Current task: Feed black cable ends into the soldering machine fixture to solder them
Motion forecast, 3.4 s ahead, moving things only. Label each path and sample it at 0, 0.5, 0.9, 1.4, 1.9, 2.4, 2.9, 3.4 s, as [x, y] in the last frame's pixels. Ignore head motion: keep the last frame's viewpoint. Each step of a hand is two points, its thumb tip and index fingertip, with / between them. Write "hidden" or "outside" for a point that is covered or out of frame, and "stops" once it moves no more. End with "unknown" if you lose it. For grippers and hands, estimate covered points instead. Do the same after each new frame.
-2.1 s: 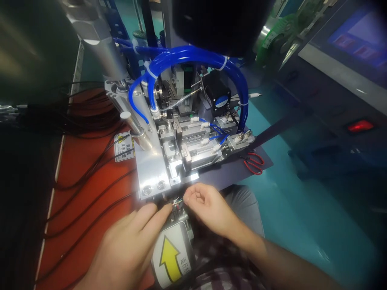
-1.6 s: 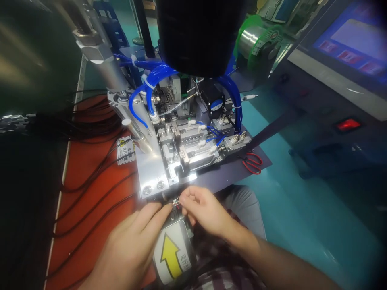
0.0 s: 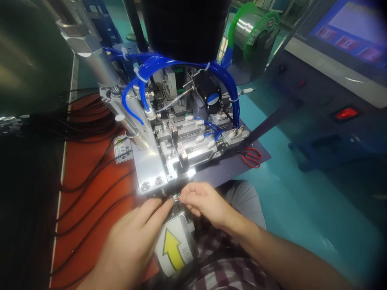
left hand: [152, 220]/[170, 204] [157, 217]/[170, 204] [156, 216]/[167, 205] [145, 222]/[163, 207] [145, 221]/[161, 208] [142, 218]/[153, 215] [122, 230]/[145, 217] [145, 226]/[166, 204]
right hand: [180, 200]/[184, 203] [178, 192]/[183, 202] [180, 192]/[185, 204] [180, 189]/[181, 200] [179, 192]/[184, 203] [175, 192]/[182, 201] stops

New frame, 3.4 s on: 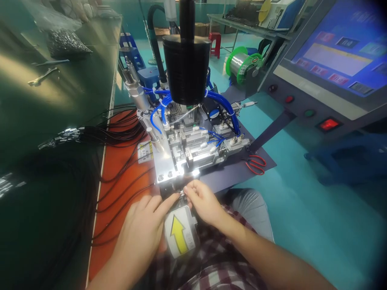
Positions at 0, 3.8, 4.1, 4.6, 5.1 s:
black cable with stripped wire ends: [181, 194] hidden [179, 217] [185, 204] [177, 210]
left hand: [158, 211]/[175, 196] [139, 274]/[144, 280] [172, 232]/[181, 227] [179, 212]/[183, 206] [179, 210]/[176, 214]

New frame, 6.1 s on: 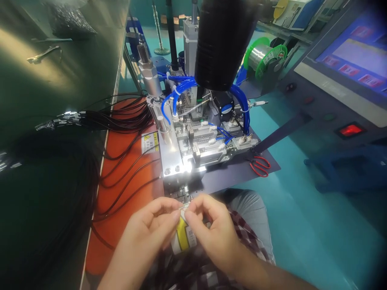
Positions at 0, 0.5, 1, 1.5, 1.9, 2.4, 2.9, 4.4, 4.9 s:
black cable with stripped wire ends: [183, 211] [185, 211] [185, 211] [183, 208] [181, 207] [187, 217] [182, 201] hidden hidden
left hand: [183, 209]/[180, 211] [184, 210]/[182, 216] [184, 212]/[182, 219] [183, 207]/[182, 215] [181, 204]/[180, 214] [187, 217]/[184, 228] [182, 198]/[176, 209] unknown
right hand: [187, 214]/[188, 222] [192, 209]/[193, 215] [186, 214]/[190, 215] [180, 210]/[188, 212] [182, 203]/[187, 208] [186, 211]/[191, 214] [189, 196]/[189, 200] unknown

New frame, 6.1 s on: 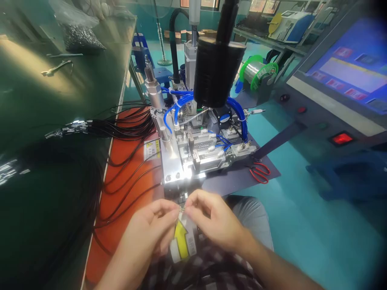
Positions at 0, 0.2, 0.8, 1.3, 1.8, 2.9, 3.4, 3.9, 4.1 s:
black cable with stripped wire ends: [182, 210] [181, 211] [181, 214] [182, 212] [183, 212] [188, 196] stops
left hand: [181, 206]/[178, 215] [183, 209]/[178, 217] [182, 208]/[179, 221] [184, 209]/[178, 222] [186, 209]/[181, 222] [172, 208]/[184, 199] [166, 212]/[184, 197] stops
right hand: [186, 208]/[187, 215] [185, 213]/[185, 216] [182, 216]/[188, 218] [186, 208]/[191, 216] [186, 206]/[192, 216] [191, 192]/[196, 200] stops

